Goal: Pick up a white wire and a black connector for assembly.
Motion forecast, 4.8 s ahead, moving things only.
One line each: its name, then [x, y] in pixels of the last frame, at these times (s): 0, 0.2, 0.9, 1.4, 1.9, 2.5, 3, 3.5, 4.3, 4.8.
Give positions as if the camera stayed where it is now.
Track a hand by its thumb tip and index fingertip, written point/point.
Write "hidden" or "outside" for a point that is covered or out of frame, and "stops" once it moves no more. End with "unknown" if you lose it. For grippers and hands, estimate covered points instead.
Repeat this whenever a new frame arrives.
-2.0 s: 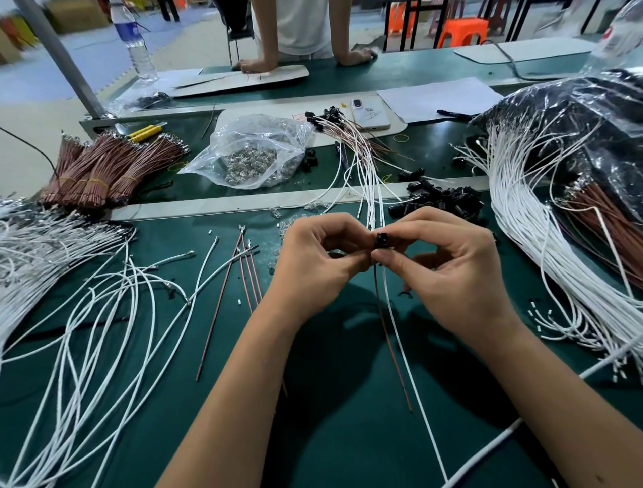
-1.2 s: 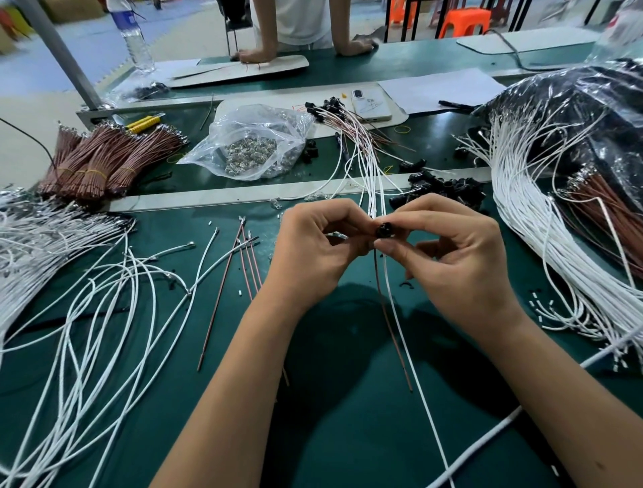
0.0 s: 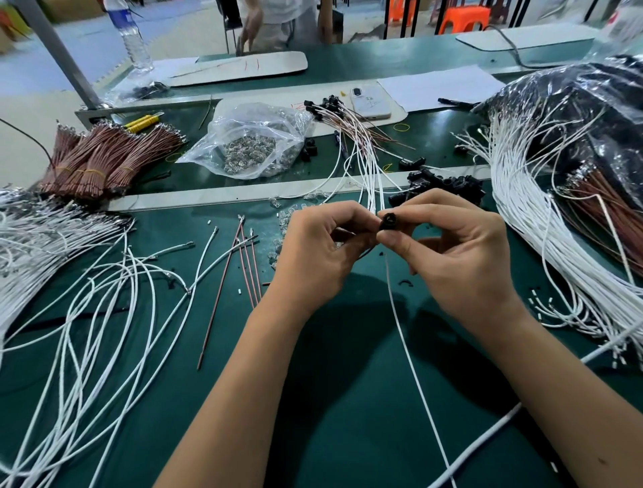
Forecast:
black connector with white and brown wires: [389, 220] [384, 227] [383, 228] [382, 228] [388, 221] [386, 206] [292, 163] [333, 196] [365, 226] [366, 221]
left hand: [370, 237]/[378, 232] [371, 237]/[379, 230] [370, 233]/[377, 227] [370, 234]/[376, 232] [379, 235]/[375, 237] [385, 234]/[377, 202] [302, 180]/[299, 175] [342, 211]/[335, 196] [369, 241]/[370, 223] [373, 239]/[370, 219]
right hand: [380, 234]/[387, 216] [377, 238]/[381, 218] [376, 240]/[379, 219] [373, 238]/[378, 218] [378, 232]/[386, 213] [384, 213]/[376, 208] [321, 261]/[329, 250] [370, 216]/[369, 208] [382, 217]/[385, 214] [415, 228]/[401, 225]

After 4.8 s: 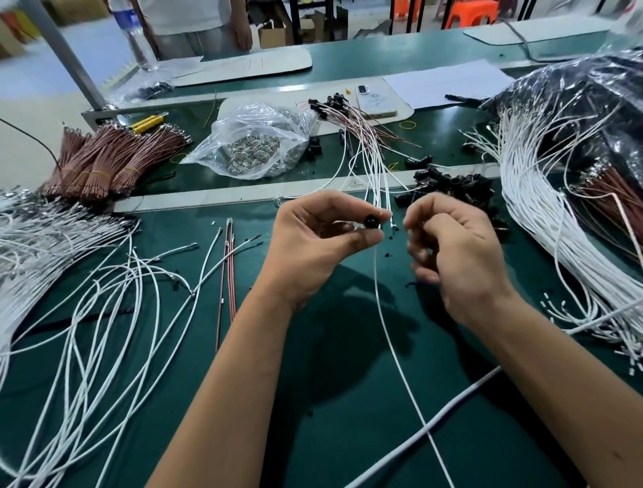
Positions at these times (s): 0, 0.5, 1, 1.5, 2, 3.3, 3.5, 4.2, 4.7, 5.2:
black connector with white and brown wires: [372, 222] [377, 226] [380, 226] [382, 228] [373, 228] [372, 232] [369, 235] [373, 235] [380, 226] [381, 235]
left hand: [379, 241]/[376, 220] [389, 244]/[381, 221] [391, 248]/[380, 227] [387, 248]/[379, 225] [381, 247]/[371, 222] [375, 247]/[365, 231] [375, 248]/[371, 230] [376, 245]/[370, 232] [374, 235]/[373, 222] [374, 241]/[375, 232]
right hand: [423, 229]/[408, 226] [385, 228]/[382, 216] [388, 224]/[384, 219] [385, 226]/[377, 226] [415, 223]/[391, 219] [391, 223]/[390, 227] [386, 227]/[385, 233] [387, 228]/[388, 236] [390, 217]/[390, 229] [387, 228]/[391, 240]

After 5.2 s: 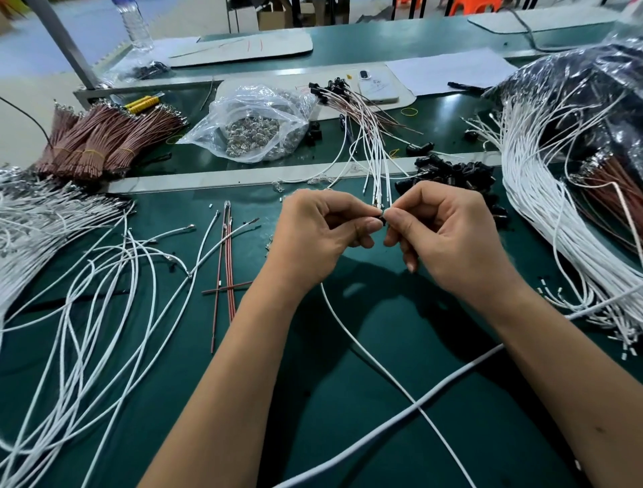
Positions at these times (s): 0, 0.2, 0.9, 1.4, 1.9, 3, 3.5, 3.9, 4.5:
black connector with white and brown wires: [381, 219] [385, 214] [382, 217] [388, 213] [388, 205] [375, 205] [348, 137] [375, 122] [369, 124]
left hand: [374, 225]/[375, 216] [378, 222]/[382, 208] [389, 230]/[373, 215] [389, 227]/[375, 214] [383, 207]/[377, 208] [384, 218]/[372, 209] [344, 58]/[349, 75] [395, 146]/[400, 147] [403, 154]/[400, 156]
right hand: [387, 212]/[391, 225] [392, 208]/[393, 220] [391, 209]/[397, 222] [396, 204]/[404, 220] [397, 199]/[392, 204] [390, 204]/[381, 197] [349, 157]/[344, 178] [361, 100]/[356, 108] [368, 107]/[366, 107]

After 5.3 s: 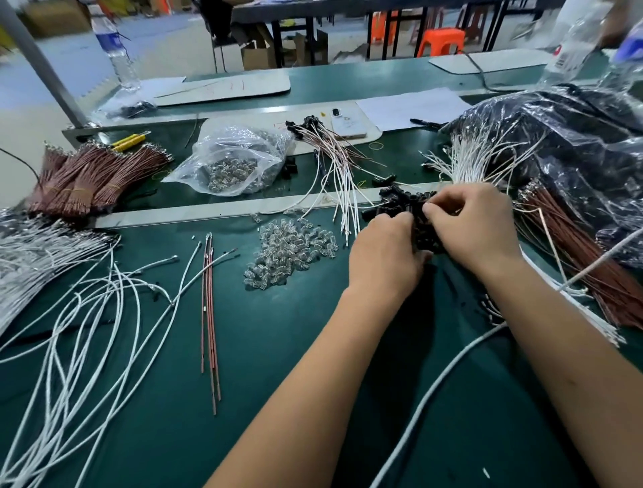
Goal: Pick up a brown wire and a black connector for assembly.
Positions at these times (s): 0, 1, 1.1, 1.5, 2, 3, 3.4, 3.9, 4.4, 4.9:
brown wire: hidden hidden hidden hidden [369, 284] [438, 221] [430, 230] [435, 221] [445, 220] [454, 223]
left hand: [424, 247]/[410, 233] [168, 234]/[147, 237] [149, 239]/[128, 246] [152, 226]/[135, 240] [256, 213]/[247, 212] [347, 250]/[330, 233] [353, 248]/[341, 236] [352, 255]/[348, 242] [353, 251]/[340, 237] [349, 252]/[337, 235]
right hand: [429, 206]/[424, 209] [189, 314]/[213, 308] [192, 316]/[196, 312] [221, 283]/[236, 298] [353, 249]/[356, 254] [382, 219]/[385, 216] [374, 226]/[376, 226] [370, 239]/[378, 242] [369, 233]/[377, 235] [367, 230]/[374, 234]

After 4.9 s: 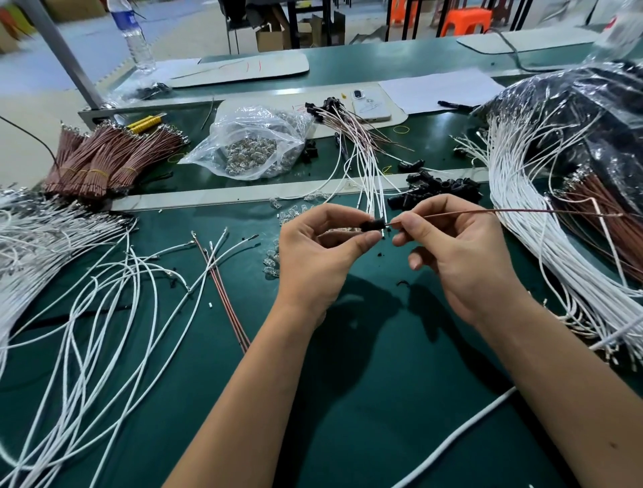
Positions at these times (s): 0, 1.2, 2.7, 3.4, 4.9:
black connector: [373, 225] [374, 227] [374, 227] [374, 221] [384, 238]
brown wire: [502, 210] [501, 212] [498, 218] [445, 211] [444, 217]
left hand: [379, 241]/[366, 222] [378, 240]/[354, 212] [378, 241]/[356, 218] [384, 235]/[370, 219] [368, 241]/[369, 247]
right hand: [399, 217]/[407, 222] [405, 215]/[416, 218] [397, 220]/[408, 226] [389, 223]/[383, 233] [388, 227]/[391, 240]

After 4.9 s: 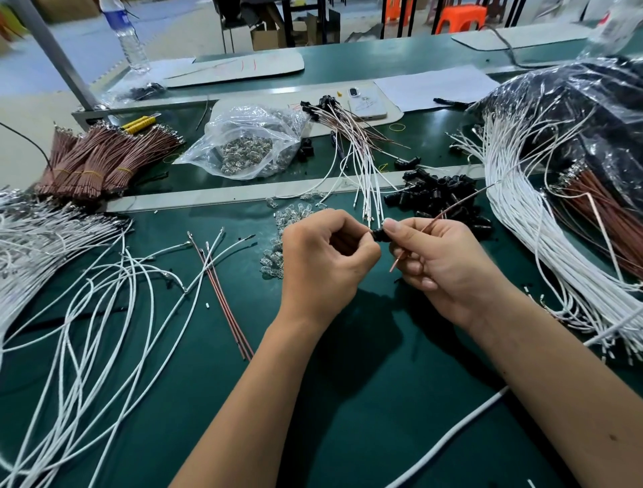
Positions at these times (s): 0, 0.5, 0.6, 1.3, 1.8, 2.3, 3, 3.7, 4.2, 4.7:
black connector: [381, 235] [412, 203] [409, 204] [384, 220] [376, 224] [383, 220] [375, 232] [390, 214] [383, 225] [369, 226]
brown wire: [440, 214] [458, 209] [455, 210] [447, 210] [439, 211] [438, 216] [450, 203] [435, 218] [447, 211] [482, 200]
left hand: [364, 239]/[365, 245] [324, 215]/[335, 226] [336, 217]/[351, 238] [380, 228]/[379, 238] [370, 237]/[370, 239] [382, 218]/[375, 234] [369, 238]/[369, 241] [353, 230]/[348, 235] [369, 228]/[372, 220] [369, 238]/[361, 218]
right hand: [384, 225]/[388, 238] [418, 198]/[432, 221] [416, 198]/[427, 221] [396, 212]/[400, 225] [388, 220]/[388, 231] [392, 217]/[399, 230] [380, 221]/[388, 233] [396, 212]/[404, 233] [389, 217]/[397, 228] [418, 210]/[422, 202]

